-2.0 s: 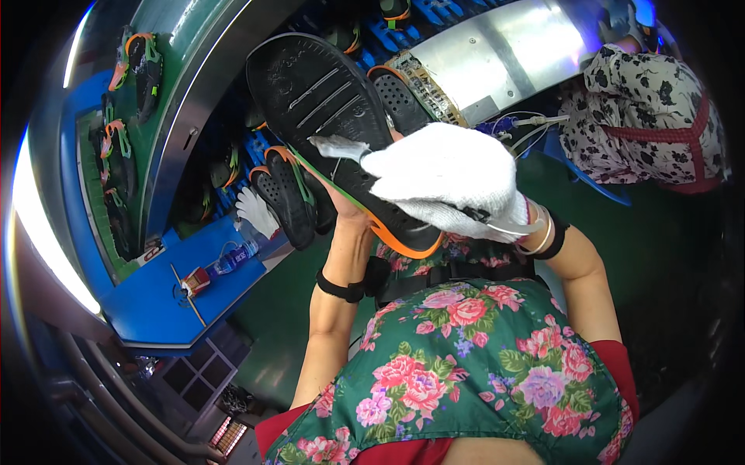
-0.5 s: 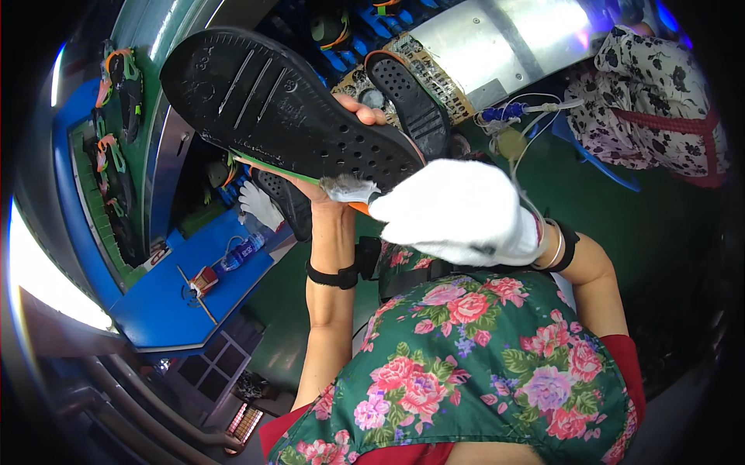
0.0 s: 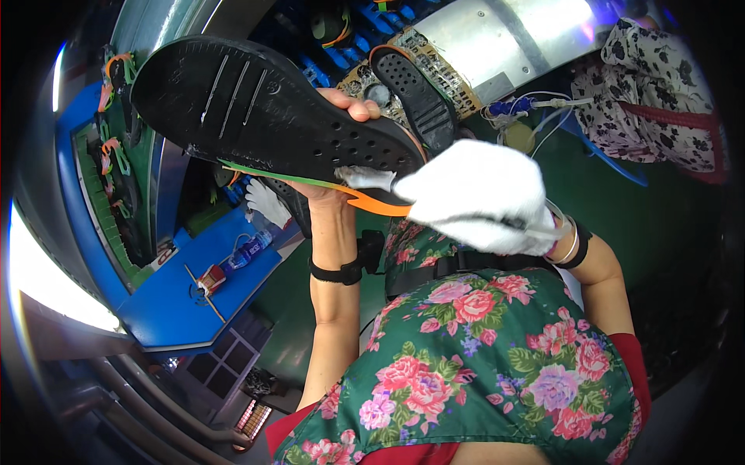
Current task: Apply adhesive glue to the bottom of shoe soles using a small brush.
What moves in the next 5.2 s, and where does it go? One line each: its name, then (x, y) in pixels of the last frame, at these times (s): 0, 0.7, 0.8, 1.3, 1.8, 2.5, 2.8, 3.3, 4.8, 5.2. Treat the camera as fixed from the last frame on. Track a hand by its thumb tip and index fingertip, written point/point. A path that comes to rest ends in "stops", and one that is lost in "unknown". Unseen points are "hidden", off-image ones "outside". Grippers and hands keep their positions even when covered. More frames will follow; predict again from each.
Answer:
black shoe sole with orange and green trim: (277, 122) (265, 122) (266, 122) (260, 112) (280, 102) (285, 100) (283, 103) (276, 80) (299, 74) (310, 52)
small glue brush with feed tube: (396, 184) (406, 199) (410, 189) (412, 191) (391, 209) (436, 172) (438, 184) (437, 200) (434, 186) (451, 166)
left hand: (249, 161)/(335, 97) (247, 143)/(331, 100) (248, 141)/(331, 100) (249, 130)/(328, 88) (249, 139)/(347, 75) (262, 126)/(348, 75) (264, 120)/(354, 81) (232, 115)/(364, 73) (244, 108)/(350, 51) (258, 84)/(379, 44)
right hand: (427, 219)/(414, 211) (439, 228)/(427, 214) (442, 226)/(430, 216) (439, 230)/(425, 228) (429, 247)/(409, 251) (463, 209)/(459, 193) (466, 219)/(462, 215) (467, 248)/(454, 243) (476, 205)/(477, 199) (485, 206)/(483, 198)

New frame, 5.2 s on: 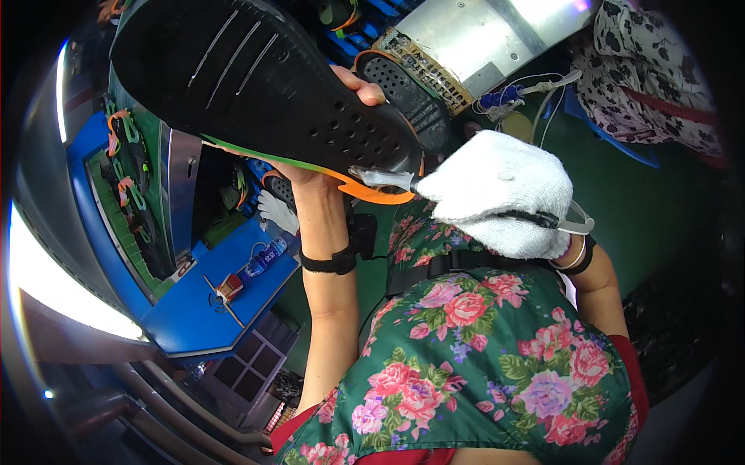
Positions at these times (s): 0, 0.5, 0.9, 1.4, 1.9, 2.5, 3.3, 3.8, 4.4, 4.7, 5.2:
black shoe sole with orange and green trim: (270, 95) (276, 91) (287, 93) (275, 108) (282, 102) (296, 103) (359, 118) (394, 112) (372, 126) (370, 145) (354, 143)
small glue brush with feed tube: (416, 184) (413, 192) (428, 201) (413, 197) (418, 178) (411, 176) (412, 251) (396, 206) (384, 140) (371, 163) (365, 162)
left hand: (232, 131)/(331, 76) (248, 120)/(361, 81) (248, 119)/(366, 84) (250, 139)/(332, 85) (234, 143)/(335, 80) (226, 145)/(349, 79) (251, 112)/(391, 73) (325, 81)/(401, 92) (334, 116)/(385, 104) (345, 153)/(389, 133) (307, 169)/(380, 113)
right hand: (454, 217)/(446, 213) (458, 230)/(441, 236) (467, 238)/(457, 247) (446, 232)/(439, 231) (455, 208)/(446, 205) (448, 212)/(438, 206) (460, 259)/(449, 257) (443, 232)/(422, 241) (423, 149)/(405, 140) (418, 181)/(387, 174) (419, 194)/(382, 178)

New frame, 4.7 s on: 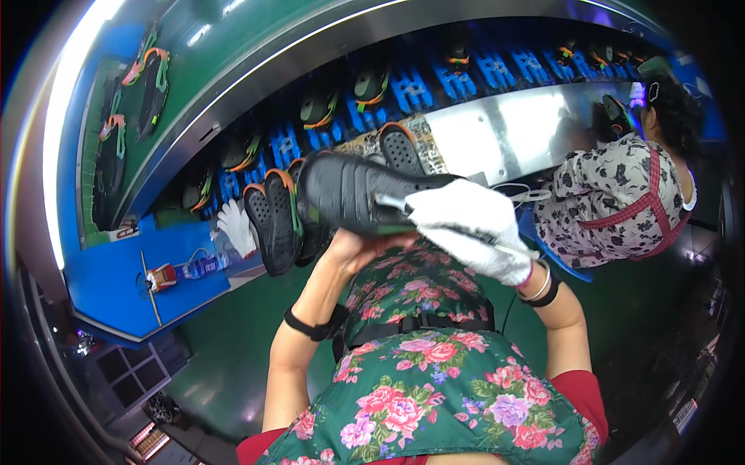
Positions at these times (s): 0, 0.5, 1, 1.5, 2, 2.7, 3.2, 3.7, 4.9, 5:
black shoe sole with orange and green trim: (384, 198) (381, 189) (399, 176) (384, 175) (373, 144) (360, 143) (351, 137) (354, 139) (392, 176) (396, 179)
small glue brush with feed tube: (410, 206) (419, 201) (398, 173) (421, 154) (393, 210) (396, 233) (406, 229) (398, 243) (396, 251) (392, 273)
left hand: (363, 195)/(402, 195) (334, 192)/(410, 176) (351, 197)/(417, 184) (349, 177)/(416, 164) (343, 162)/(410, 136) (336, 144)/(399, 115) (319, 136)/(389, 105) (300, 140)/(387, 109) (343, 141)/(384, 147) (357, 148)/(391, 153)
right hand: (435, 232)/(423, 217) (441, 238)/(433, 215) (421, 231)/(402, 202) (432, 216)/(420, 191) (418, 250)/(406, 227) (415, 256)/(408, 240) (424, 272)/(412, 259) (424, 260)/(419, 251) (419, 292)/(403, 287) (416, 306)/(400, 302)

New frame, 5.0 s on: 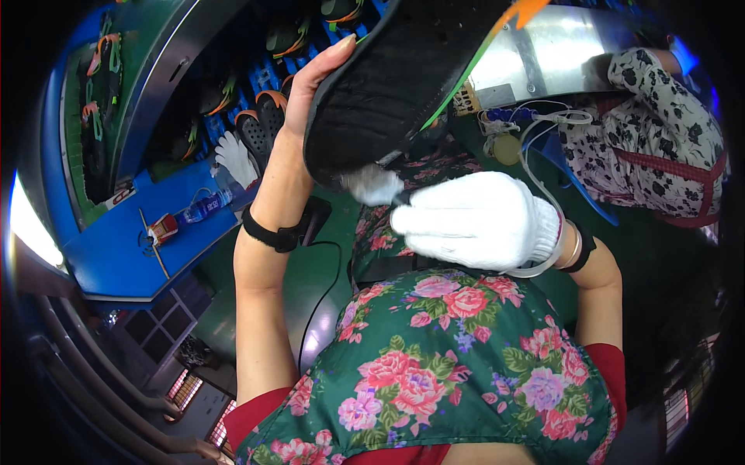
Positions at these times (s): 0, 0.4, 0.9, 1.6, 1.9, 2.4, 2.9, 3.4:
black shoe sole with orange and green trim: (402, 76) (403, 85) (380, 57) (363, 63) (345, 43) (271, 82) (186, 111) hidden
small glue brush with feed tube: (400, 199) (396, 206) (396, 173) (393, 119) (390, 162) (526, 140) (484, 119) (468, 124)
left hand: (341, 38)/(390, 41) (340, 52)/(384, 45) (319, 49)/(384, 45) (308, 65)/(380, 44) (283, 54)/(380, 30) (221, 115)/(300, 56) (152, 160)/(214, 63) (135, 42)/(173, 5)
right hand: (434, 244)/(410, 239) (436, 246)/(414, 235) (428, 180)/(421, 166) (424, 162)/(409, 151) (425, 183)/(420, 171) (554, 138)/(561, 131) (509, 122)/(505, 105) (493, 127)/(485, 111)

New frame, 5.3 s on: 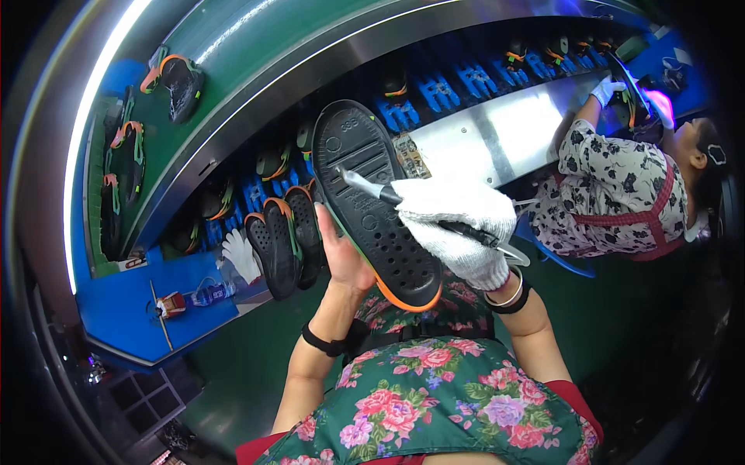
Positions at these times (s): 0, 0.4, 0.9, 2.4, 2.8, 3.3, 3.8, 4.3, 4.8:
small glue brush with feed tube: (390, 195) (382, 129) (354, 176) (383, 193) (375, 206) (399, 207) (400, 246) (405, 252) (416, 255)
black shoe sole with orange and green trim: (375, 207) (374, 208) (357, 216) (348, 208) (365, 200) (354, 207) (359, 206) (360, 193) (350, 194)
left hand: (320, 208)/(363, 183) (311, 212)/(367, 175) (309, 225)/(362, 190) (313, 214)/(341, 187) (326, 209)/(368, 178) (327, 218)/(369, 198) (319, 209)/(397, 190) (305, 200)/(394, 178) (296, 203)/(385, 178)
right hand: (413, 221)/(404, 205) (398, 185)/(379, 161) (385, 244)/(364, 219) (398, 240)/(386, 217) (403, 230)/(394, 215) (413, 250)/(403, 232) (421, 268)/(412, 257) (418, 284)/(411, 274) (433, 282)/(430, 268)

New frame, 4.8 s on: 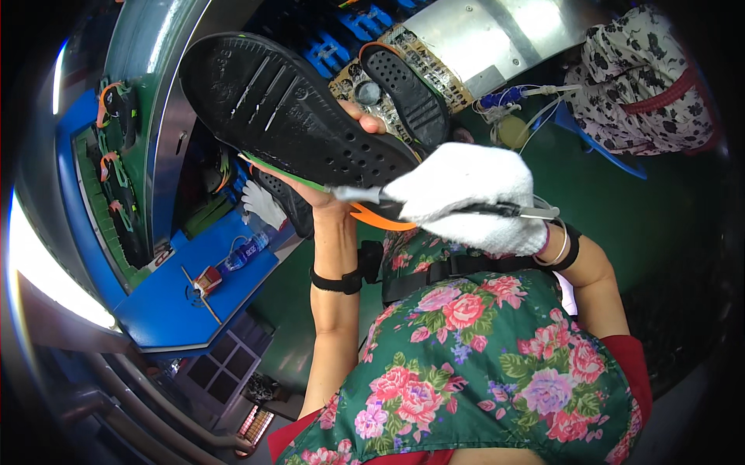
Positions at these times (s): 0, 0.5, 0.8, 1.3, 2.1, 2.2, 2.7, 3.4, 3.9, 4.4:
small glue brush with feed tube: (384, 195) (396, 198) (402, 195) (422, 181) (415, 196) (422, 190) (441, 181) (421, 224) (430, 218) (434, 239)
black shoe sole with orange and green trim: (303, 128) (296, 123) (293, 117) (293, 102) (311, 90) (318, 86) (314, 100) (304, 115) (310, 108) (337, 98)
left hand: (241, 167)/(327, 97) (239, 160)/(330, 98) (245, 147)/(333, 96) (253, 146)/(343, 88) (242, 138)/(360, 74) (243, 140)/(365, 74) (248, 145)/(367, 81) (253, 155)/(355, 92) (251, 148)/(365, 88) (249, 127)/(373, 78)
right hand: (421, 228)/(405, 214) (430, 224)/(421, 216) (439, 221)/(430, 214) (452, 202)/(447, 196) (452, 236)/(439, 231) (460, 229)/(452, 223) (471, 210)/(465, 200) (458, 262)/(450, 265) (465, 232)/(461, 229) (469, 243)/(461, 239)

